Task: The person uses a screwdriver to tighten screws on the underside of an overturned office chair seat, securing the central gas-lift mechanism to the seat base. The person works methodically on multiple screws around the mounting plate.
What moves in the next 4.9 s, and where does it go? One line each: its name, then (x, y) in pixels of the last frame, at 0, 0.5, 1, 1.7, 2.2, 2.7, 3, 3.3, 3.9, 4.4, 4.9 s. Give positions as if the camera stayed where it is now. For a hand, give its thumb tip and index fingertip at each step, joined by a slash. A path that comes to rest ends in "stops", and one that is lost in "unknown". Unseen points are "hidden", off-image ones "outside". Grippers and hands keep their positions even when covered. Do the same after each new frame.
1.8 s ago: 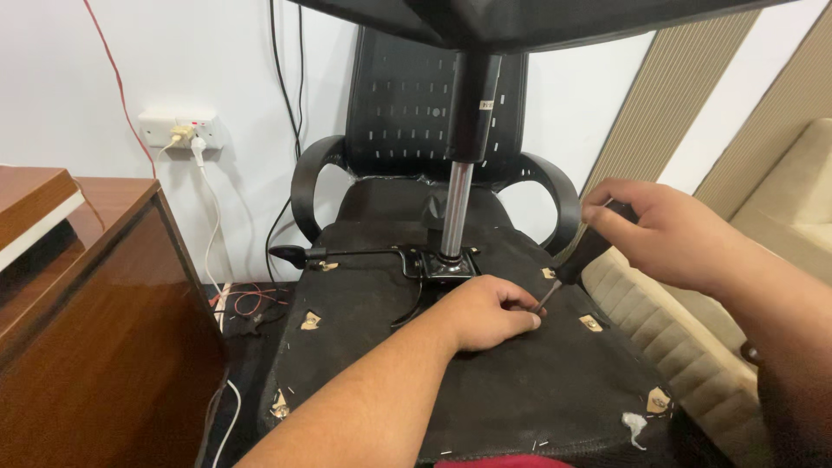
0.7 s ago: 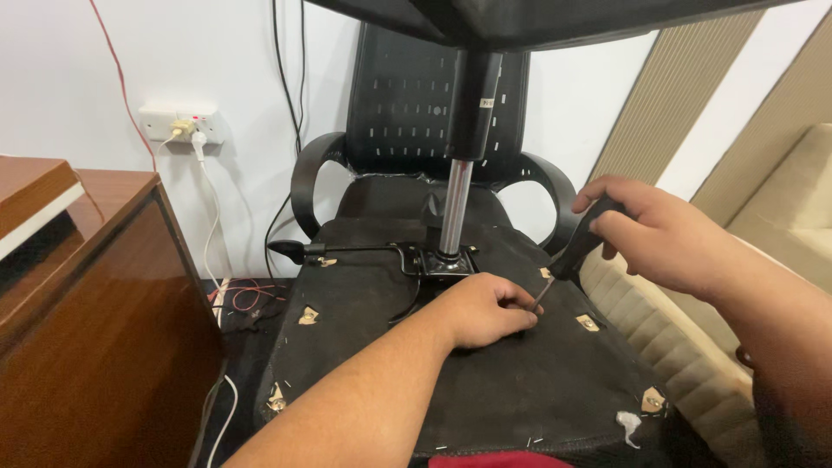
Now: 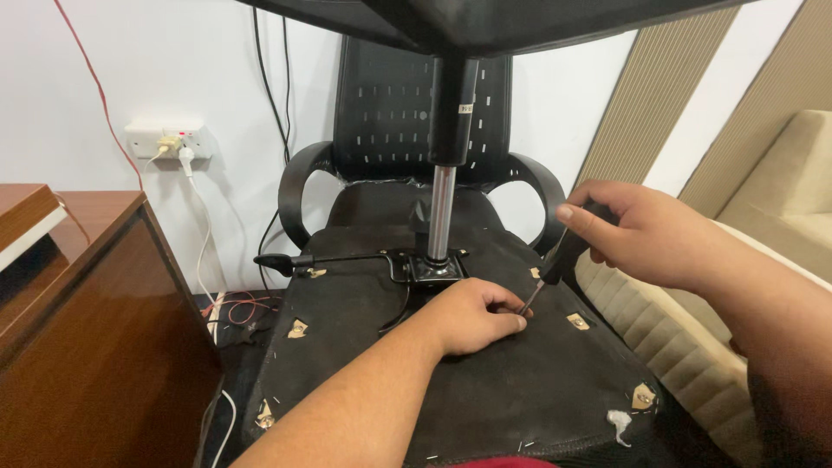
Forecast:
right hand: (561, 215)/(572, 233) (572, 221)/(571, 228) (563, 224)/(548, 213) (584, 222)/(561, 212) (588, 213)/(585, 220) (571, 219)/(572, 223) (580, 223)/(579, 223) (580, 228)/(582, 229) (591, 227)/(567, 209) (581, 225)/(568, 214) (582, 224)/(580, 222)

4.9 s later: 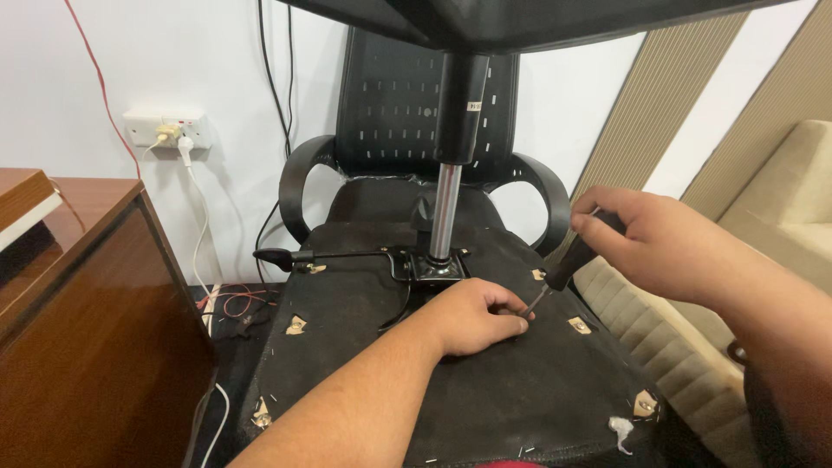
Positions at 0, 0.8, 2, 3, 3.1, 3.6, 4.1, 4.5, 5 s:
right hand: (587, 231)/(585, 229) (586, 229)/(572, 214) (585, 229)/(587, 238) (585, 238)/(579, 232) (578, 228)/(574, 231) (587, 244)/(568, 227) (578, 233)/(574, 237) (576, 232)/(571, 236) (577, 237)/(572, 230)

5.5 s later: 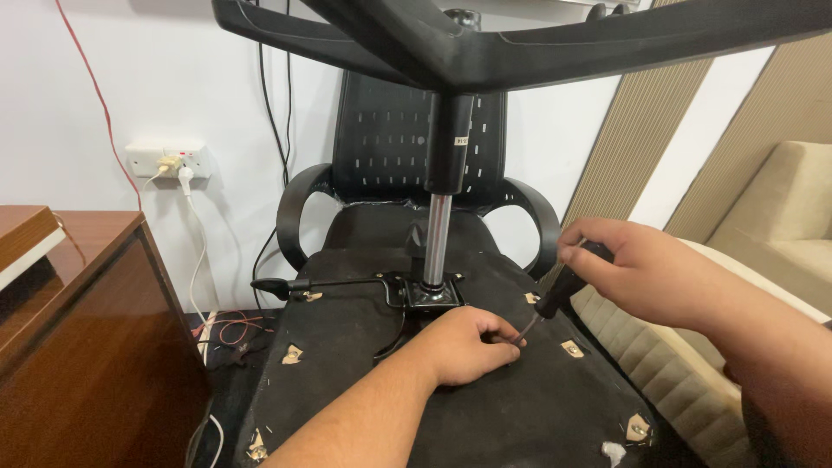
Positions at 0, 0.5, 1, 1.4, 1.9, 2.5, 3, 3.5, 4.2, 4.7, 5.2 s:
black-handled screwdriver: (563, 287) (558, 283) (560, 288) (563, 287) (557, 284) (564, 290) (554, 287) (570, 291) (579, 306) stops
left hand: (519, 355)/(524, 345) (518, 356)/(522, 348) (518, 356)/(521, 347) (517, 357)/(522, 347) (515, 356)/(518, 349) (518, 357)/(523, 348) (515, 361)/(521, 352) (506, 399)/(516, 331) (508, 387)/(517, 344) stops
right hand: (557, 254)/(561, 254) (565, 267)/(548, 246) (569, 260)/(566, 263) (565, 258)/(559, 257) (569, 269)/(551, 247) (569, 263)/(562, 264) (562, 265)/(555, 253) (573, 264)/(586, 257) (601, 276)/(590, 262) (609, 279)/(610, 283) (609, 283)/(609, 280)

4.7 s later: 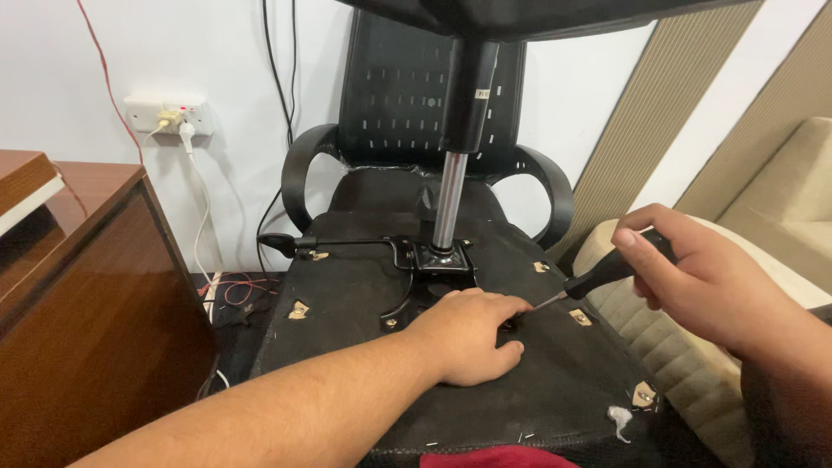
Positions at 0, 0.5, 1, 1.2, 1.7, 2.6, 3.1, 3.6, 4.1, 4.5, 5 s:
right hand: (626, 247)/(626, 253) (627, 251)/(627, 249) (627, 255)/(605, 229) (630, 252)/(621, 249) (625, 251)/(609, 228) (625, 251)/(617, 253) (622, 252)/(619, 254) (629, 253)/(613, 231) (631, 243)/(624, 248) (628, 247)/(622, 232) (626, 248)/(612, 235)

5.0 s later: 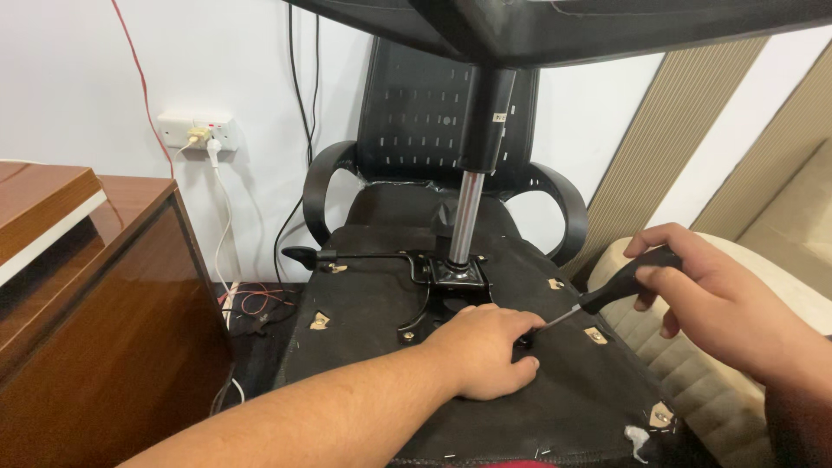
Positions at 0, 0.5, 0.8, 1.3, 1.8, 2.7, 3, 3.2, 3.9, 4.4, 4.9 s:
right hand: (640, 267)/(627, 253) (642, 269)/(642, 274) (648, 271)/(647, 281) (631, 269)/(635, 265) (636, 269)/(630, 254) (640, 272)/(633, 272) (646, 274)/(642, 276) (635, 269)/(624, 254) (637, 260)/(632, 265) (645, 268)/(637, 254) (642, 267)/(636, 272)

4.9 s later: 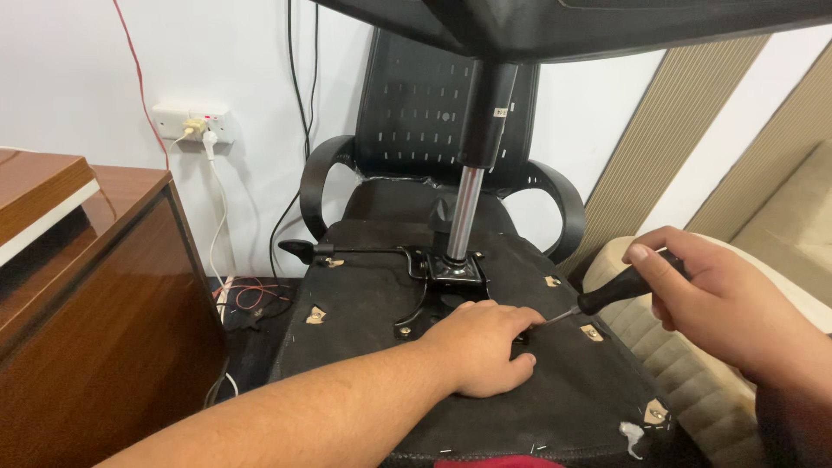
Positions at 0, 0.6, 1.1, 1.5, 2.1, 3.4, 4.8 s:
right hand: (642, 264)/(636, 269) (641, 272)/(623, 251) (640, 266)/(638, 268) (640, 261)/(634, 267) (645, 270)/(640, 263) (639, 260)/(633, 261) (635, 261)/(629, 262)

